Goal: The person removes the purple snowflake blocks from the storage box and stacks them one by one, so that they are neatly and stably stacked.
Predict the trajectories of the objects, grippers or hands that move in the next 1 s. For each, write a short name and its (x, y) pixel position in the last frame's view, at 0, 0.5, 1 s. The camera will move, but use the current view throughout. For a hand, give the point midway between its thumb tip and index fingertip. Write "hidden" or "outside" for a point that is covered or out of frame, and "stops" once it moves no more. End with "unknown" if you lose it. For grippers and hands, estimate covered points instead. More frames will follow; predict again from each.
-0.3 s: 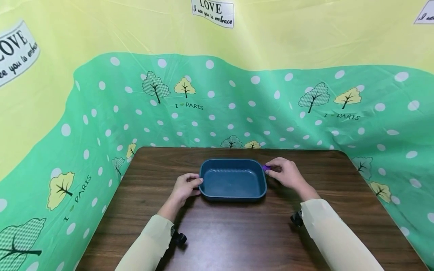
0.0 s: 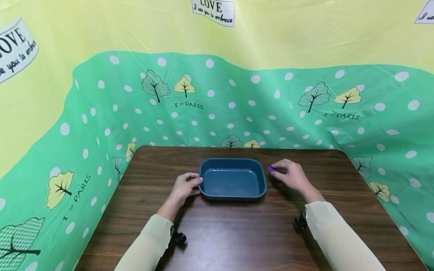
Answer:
purple snowflake block: (272, 169) (278, 174) (278, 176)
right hand: (279, 170) (287, 175) (287, 178)

